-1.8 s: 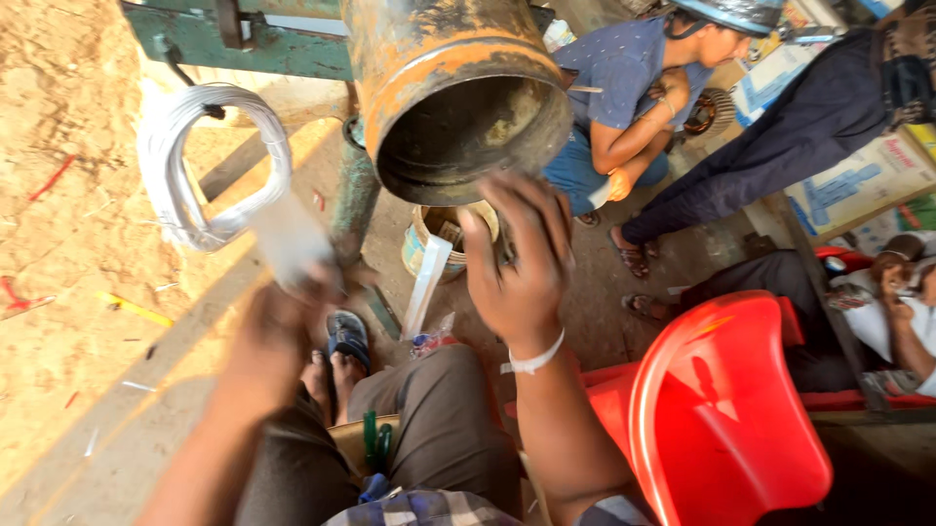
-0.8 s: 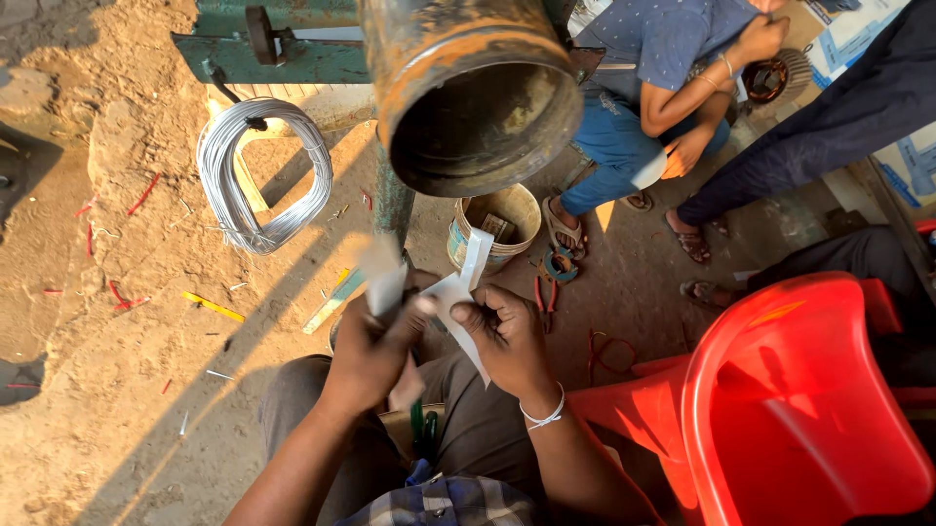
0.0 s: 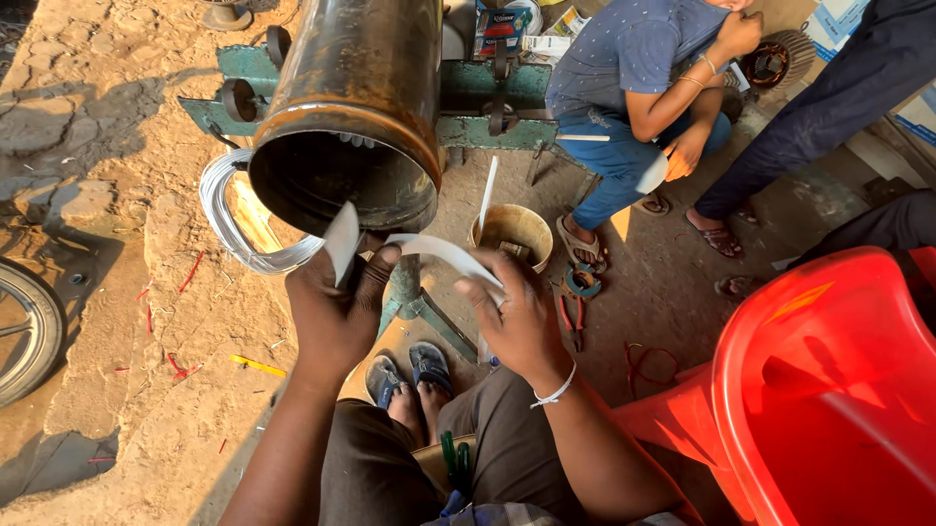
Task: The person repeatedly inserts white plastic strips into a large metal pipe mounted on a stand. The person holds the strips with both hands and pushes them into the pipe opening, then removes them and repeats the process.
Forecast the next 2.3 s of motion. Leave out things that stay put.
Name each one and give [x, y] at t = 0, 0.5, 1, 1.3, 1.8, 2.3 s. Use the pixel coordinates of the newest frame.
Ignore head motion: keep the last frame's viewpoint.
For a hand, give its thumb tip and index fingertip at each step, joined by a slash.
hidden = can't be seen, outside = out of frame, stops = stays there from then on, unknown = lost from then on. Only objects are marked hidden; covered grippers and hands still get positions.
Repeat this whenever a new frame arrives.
bunch of white plastic strips: [342, 245] [366, 248] [367, 260] [368, 264] [369, 269] [339, 257]
white plastic strip: [446, 254] [451, 271] [450, 286] [459, 294] [458, 294] [431, 292]
left hand: [397, 253]/[390, 251] [419, 265]/[413, 254] [427, 274]/[425, 265] [420, 295]/[420, 265] [426, 303]/[418, 255] [382, 281]/[382, 266]
right hand: [455, 284]/[470, 253] [435, 290]/[457, 249] [433, 309]/[447, 260] [435, 317]/[451, 274] [441, 313]/[441, 293] [448, 338]/[431, 307]

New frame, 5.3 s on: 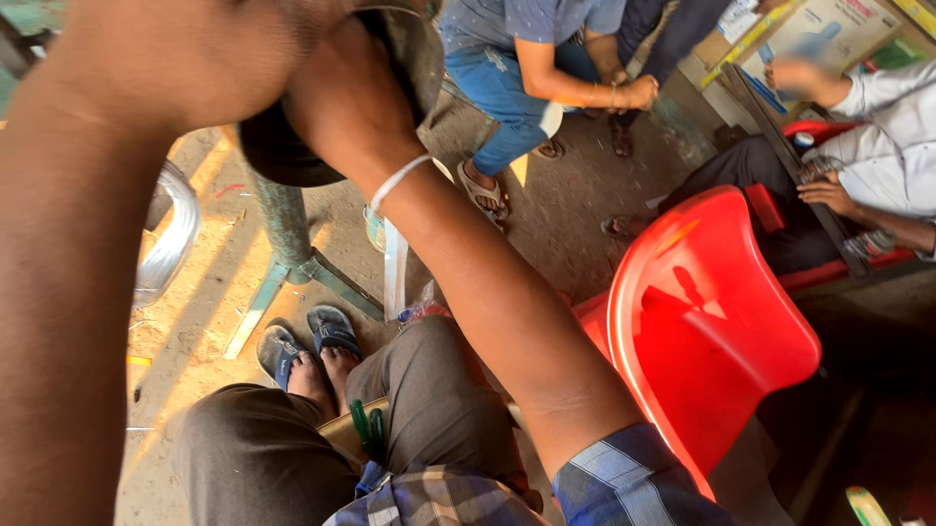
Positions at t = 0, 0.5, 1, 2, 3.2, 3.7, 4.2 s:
bunch of white plastic strips: hidden hidden hidden [226, 261] [250, 178] [232, 171] outside
white plastic strip: hidden hidden hidden [313, 284] [342, 196] [325, 224] hidden
right hand: [310, 64]/[296, 56] [308, 53]/[310, 57] [298, 35]/[292, 22] [320, 283]/[317, 282] [345, 229]/[359, 210] [347, 284]/[314, 243] [291, 152]/[275, 119]

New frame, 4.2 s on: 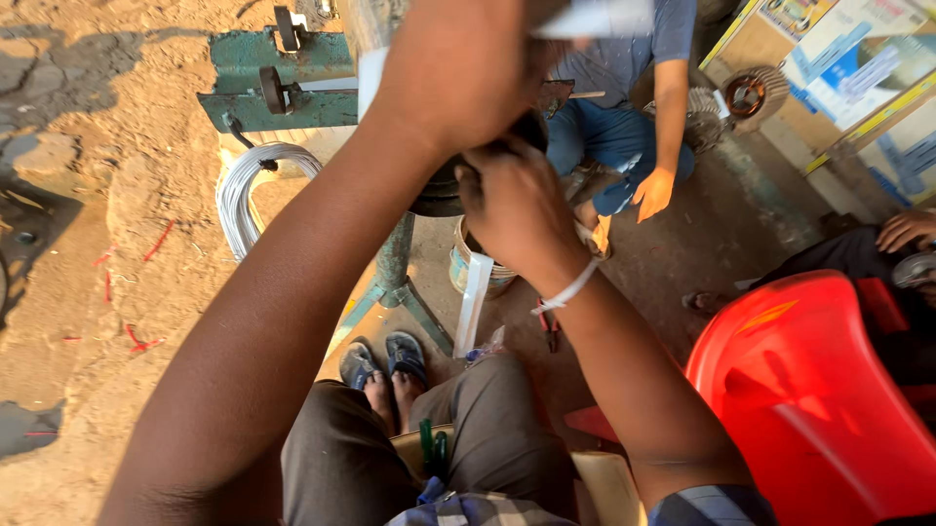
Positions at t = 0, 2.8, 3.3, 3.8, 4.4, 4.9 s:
large rusty metal pipe: [439, 183] [439, 183] [439, 183] [439, 183] [451, 27] [493, 56]
bunch of white plastic strips: [578, 20] hidden hidden [460, 35] [463, 130] [409, 122]
right hand: [467, 174]/[462, 148] [451, 100]/[450, 83] [448, 104]/[449, 86] [488, 112]/[488, 97] [547, 84]/[542, 53] [571, 127]/[568, 95]

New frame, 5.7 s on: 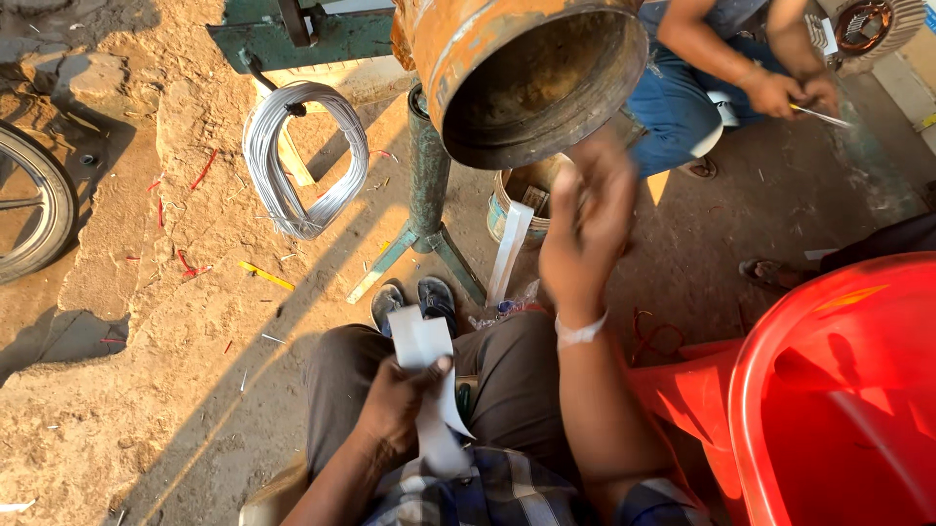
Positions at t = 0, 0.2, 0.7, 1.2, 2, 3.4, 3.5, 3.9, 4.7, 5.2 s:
bunch of white plastic strips: [433, 383] [418, 299] [432, 168] [458, 181] [462, 183] outside outside outside outside outside
white plastic strip: hidden hidden [495, 182] [523, 222] [527, 204] [503, 121] [459, 95] hidden hidden [477, 93]
left hand: [446, 356]/[449, 354] [438, 301]/[442, 294] [487, 208]/[474, 159] [489, 215]/[479, 192] [500, 204]/[499, 182] outside outside outside outside outside
right hand: [552, 184]/[569, 157] [451, 302]/[453, 264] [511, 194]/[517, 182] [547, 221]/[554, 209] [513, 229]/[537, 214] [506, 186]/[497, 119] [473, 151]/[462, 85] [464, 89]/[468, 87] [447, 80]/[447, 77] [477, 129]/[492, 130]

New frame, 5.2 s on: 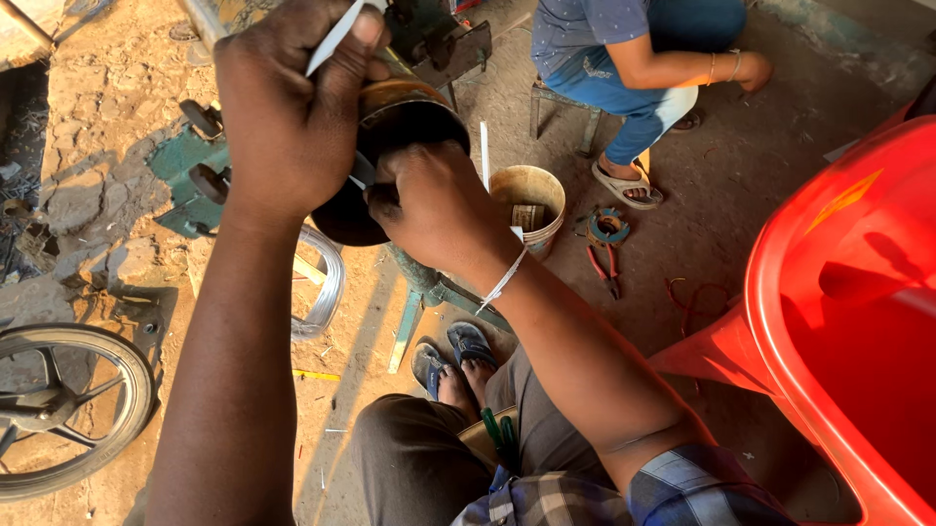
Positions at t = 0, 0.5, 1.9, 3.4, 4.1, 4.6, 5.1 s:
bunch of white plastic strips: [336, 38] [321, 43] [306, 56] [417, 462] [400, 392] [379, 351] [380, 357]
left hand: [365, 22]/[375, 23] [349, 31]/[370, 49] [343, 45]/[369, 63] [414, 434]/[423, 427] [396, 383]/[397, 374] [410, 351]/[408, 340] [421, 358]/[420, 351]
right hand: [374, 203]/[389, 197] [350, 178]/[364, 175] [340, 167]/[330, 140] [282, 138]/[283, 108] [389, 262]/[401, 217] [435, 344]/[451, 331] [455, 347]/[457, 333]

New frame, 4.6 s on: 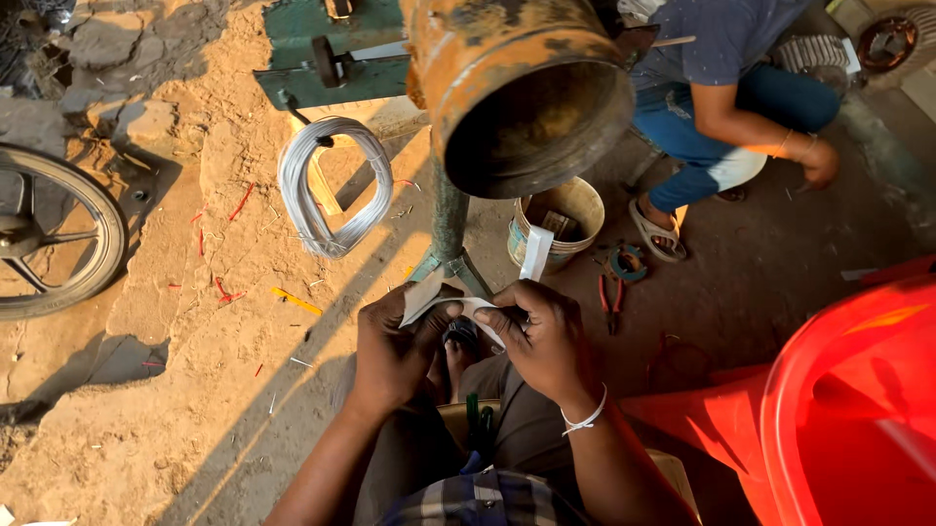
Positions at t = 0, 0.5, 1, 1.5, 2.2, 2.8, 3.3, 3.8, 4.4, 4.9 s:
bunch of white plastic strips: [421, 298] [424, 303] [446, 328] [443, 341] [392, 301] outside hidden hidden outside outside
white plastic strip: [480, 313] [492, 320] [506, 351] [496, 356] [473, 328] [473, 116] hidden hidden hidden hidden
left hand: [452, 310]/[453, 298] [463, 321]/[463, 313] [459, 345]/[474, 313] [459, 351]/[472, 325] [445, 321]/[445, 306] outside unknown
right hand: [477, 312]/[496, 306] [500, 323]/[504, 310] [495, 362]/[495, 321] [491, 370]/[479, 342] [479, 369]/[466, 337] [476, 141]/[469, 101] [469, 120]/[477, 104] [453, 99]/[461, 75] [473, 96]/[478, 87] [476, 96]/[474, 84]

